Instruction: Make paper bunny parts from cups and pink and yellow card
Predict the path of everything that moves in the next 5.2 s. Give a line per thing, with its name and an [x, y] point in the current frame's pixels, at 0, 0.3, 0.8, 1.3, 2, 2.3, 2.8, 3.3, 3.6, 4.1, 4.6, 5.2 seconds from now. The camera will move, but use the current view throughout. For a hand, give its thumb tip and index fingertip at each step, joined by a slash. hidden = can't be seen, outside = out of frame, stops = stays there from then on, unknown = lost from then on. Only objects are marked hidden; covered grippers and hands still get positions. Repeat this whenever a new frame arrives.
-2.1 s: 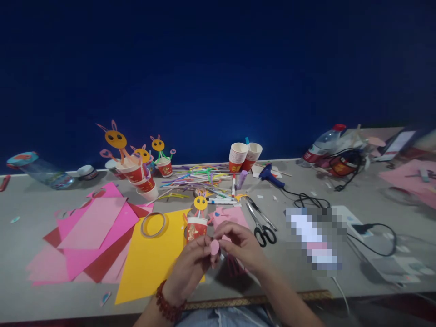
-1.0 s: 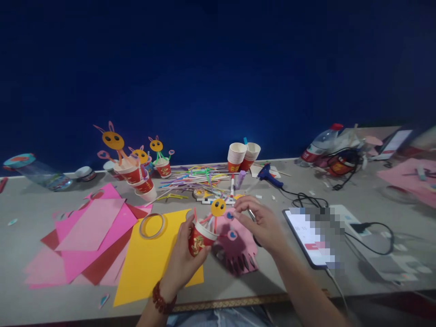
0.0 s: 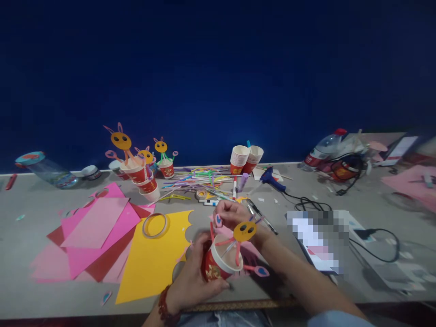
red paper cup puppet with straw arms: [221, 261] [222, 265] [221, 272] [222, 268] [220, 267] [221, 267] [221, 268] [220, 269] [220, 268] [217, 255] [225, 250] [229, 251]
pink paper paw with blue heart: [218, 221] [213, 225] [214, 220] [213, 225] [215, 225] [215, 226] [216, 227] [215, 227] [216, 228] [203, 222] stops
yellow paper bunny head with pink ears: [245, 231] [240, 230] [243, 240] [244, 239] [243, 236] [244, 237] [244, 238] [245, 238] [246, 239] [234, 226] [233, 215] [238, 221]
left hand: [238, 284]/[226, 236] [227, 261]/[226, 236] [225, 238]/[225, 243] [228, 235]/[226, 233] [229, 236]/[226, 230] [229, 234]/[226, 230] [229, 234]/[228, 231] [229, 235]/[227, 231] [230, 234]/[228, 231] [219, 228]/[214, 225] [214, 225]/[210, 221] [214, 221]/[212, 224]
right hand: [229, 215]/[231, 218] [224, 220]/[228, 222] [224, 217]/[229, 219] [221, 221]/[228, 221] [223, 223]/[229, 222] [223, 223]/[230, 223] [224, 225]/[229, 225] [223, 229]/[227, 225] [222, 231]/[227, 227] [250, 223]/[245, 219] [227, 264]/[228, 243] [230, 268]/[232, 245]

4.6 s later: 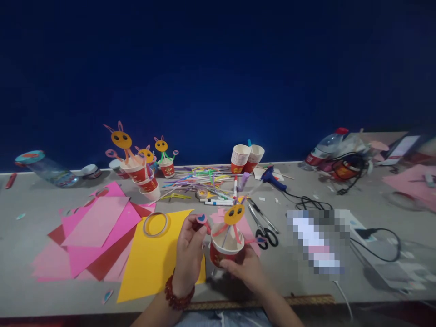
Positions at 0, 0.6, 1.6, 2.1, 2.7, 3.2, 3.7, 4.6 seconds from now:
red paper cup puppet with straw arms: [226, 249] [230, 250] [231, 248] [230, 249] [230, 247] [229, 248] [229, 245] [216, 245]
pink paper paw with blue heart: [202, 219] [202, 220] [204, 220] [203, 219] [203, 218] [203, 217] [203, 216] [193, 214]
yellow paper bunny head with pink ears: [234, 214] [239, 220] [240, 219] [239, 219] [238, 218] [238, 218] [237, 215] [224, 207]
left hand: [215, 224]/[211, 220] [215, 220]/[213, 223] [218, 220]/[215, 222] [215, 219]/[213, 219] [217, 219]/[214, 218] [219, 220]/[212, 212] [220, 224]/[216, 216] [228, 245]/[220, 225]
right hand: [228, 263]/[229, 241] [231, 267]/[233, 243] [232, 265]/[234, 243] [232, 266]/[234, 245] [233, 265]/[233, 244] [233, 265]/[233, 243] [233, 264]/[234, 239] [256, 227]/[255, 234]

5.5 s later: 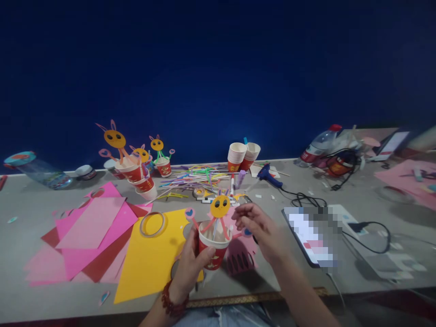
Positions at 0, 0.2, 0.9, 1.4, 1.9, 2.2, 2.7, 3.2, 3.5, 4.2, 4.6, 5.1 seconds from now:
red paper cup puppet with straw arms: [216, 248] [216, 249] [218, 261] [217, 264] [216, 267] [217, 267] [217, 267] [217, 268] [218, 267] [216, 279] [217, 281] [212, 276]
pink paper paw with blue heart: [192, 214] [192, 214] [195, 221] [194, 225] [194, 227] [194, 227] [195, 231] [196, 239] [196, 245] [196, 236] [197, 238] [190, 236]
yellow paper bunny head with pink ears: [223, 208] [224, 208] [224, 216] [223, 218] [223, 221] [222, 219] [225, 223] [228, 238] [228, 238] [232, 239] [236, 242] [237, 219]
right hand: [251, 216]/[248, 211] [243, 212]/[241, 201] [232, 221]/[233, 215] [236, 222]/[230, 208] [234, 224]/[228, 209] [231, 224]/[234, 218] [240, 225]/[231, 219] [246, 231]/[246, 240] [245, 231]/[244, 238] [244, 235]/[246, 239] [250, 241]/[251, 245] [251, 217]/[249, 215]

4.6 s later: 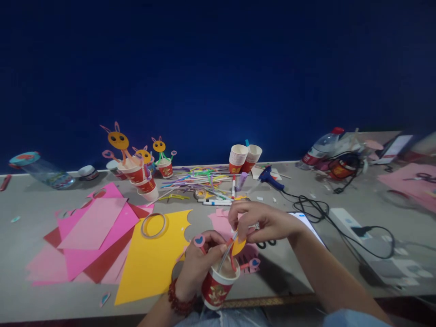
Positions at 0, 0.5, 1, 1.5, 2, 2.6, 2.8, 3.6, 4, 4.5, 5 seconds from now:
red paper cup puppet with straw arms: [219, 284] [214, 279] [215, 277] [216, 278] [217, 280] [217, 282] [216, 281] [219, 280] [222, 263] [223, 259] [222, 257]
pink paper paw with blue heart: [199, 240] [192, 238] [194, 234] [196, 235] [197, 235] [197, 235] [195, 235] [195, 236] [198, 225] [198, 227] [195, 228]
yellow paper bunny head with pink ears: [238, 245] [240, 221] [223, 227] [223, 225] [225, 227] [225, 228] [222, 226] [224, 224] [229, 217] stops
left hand: [237, 246]/[235, 249] [227, 239]/[224, 240] [228, 236]/[227, 234] [231, 237]/[229, 234] [233, 238]/[230, 240] [232, 236]/[226, 242] [230, 236]/[224, 240] [230, 236]/[227, 237] [237, 266]/[230, 232] [239, 266]/[228, 230] [238, 264]/[226, 228]
right hand: [253, 244]/[254, 248] [253, 220]/[252, 217] [236, 225]/[229, 217] [236, 223]/[227, 213] [238, 224]/[228, 217] [234, 225]/[224, 212] [230, 228]/[229, 213] [229, 232]/[235, 231] [232, 226]/[235, 224] [232, 225]/[239, 225] [232, 224]/[241, 225]

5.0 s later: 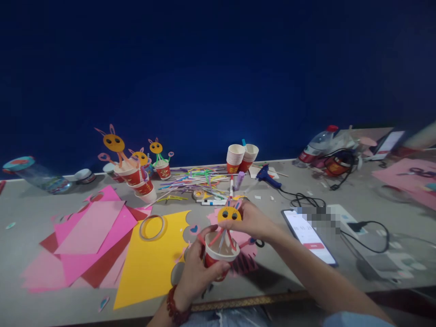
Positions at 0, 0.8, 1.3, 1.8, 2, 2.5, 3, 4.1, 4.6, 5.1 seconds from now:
red paper cup puppet with straw arms: [220, 257] [221, 258] [222, 258] [223, 260] [223, 260] [217, 254] [212, 239] [208, 240] [205, 246] [207, 240]
pink paper paw with blue heart: [193, 229] [195, 228] [194, 228] [195, 229] [195, 229] [190, 224] [182, 221] [178, 219] hidden hidden
yellow paper bunny head with pink ears: [230, 216] [229, 215] [228, 214] [229, 216] [229, 216] [217, 210] [207, 204] [204, 201] [197, 205] [200, 197]
left hand: [237, 263]/[224, 228] [239, 264]/[227, 229] [238, 262]/[226, 229] [240, 266]/[228, 231] [241, 267]/[229, 231] [231, 255]/[221, 226] [227, 245]/[216, 221] [194, 214]/[191, 200] [210, 212]/[211, 210] [208, 208]/[210, 195]
right hand: [230, 224]/[238, 225] [230, 223]/[237, 224] [229, 224]/[240, 226] [231, 227]/[237, 224] [231, 227]/[230, 214] [257, 196]/[245, 198] [224, 257]/[225, 225] [219, 258]/[222, 223] [215, 268]/[219, 222] [219, 255]/[221, 220]

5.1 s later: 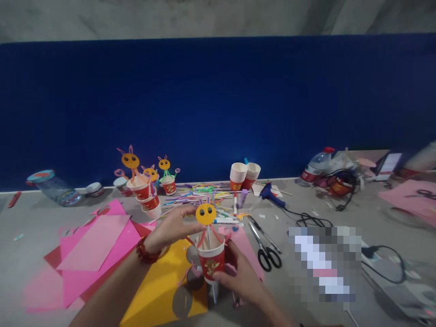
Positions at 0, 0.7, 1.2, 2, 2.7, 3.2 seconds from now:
red paper cup puppet with straw arms: [212, 259] [211, 231] [217, 228] [217, 228] [210, 234] [212, 233]
yellow paper bunny head with pink ears: [206, 213] [216, 195] [219, 191] [219, 190] [210, 198] [214, 199]
left hand: [214, 224]/[216, 212] [222, 248]/[218, 228] [223, 248]/[221, 244] [227, 256]/[222, 259] [218, 247]/[214, 228] [220, 248]/[216, 227]
right hand: [224, 275]/[225, 238] [218, 244]/[221, 226] [226, 235]/[226, 223] [227, 234]/[229, 222] [220, 246]/[223, 228] [220, 245]/[223, 228]

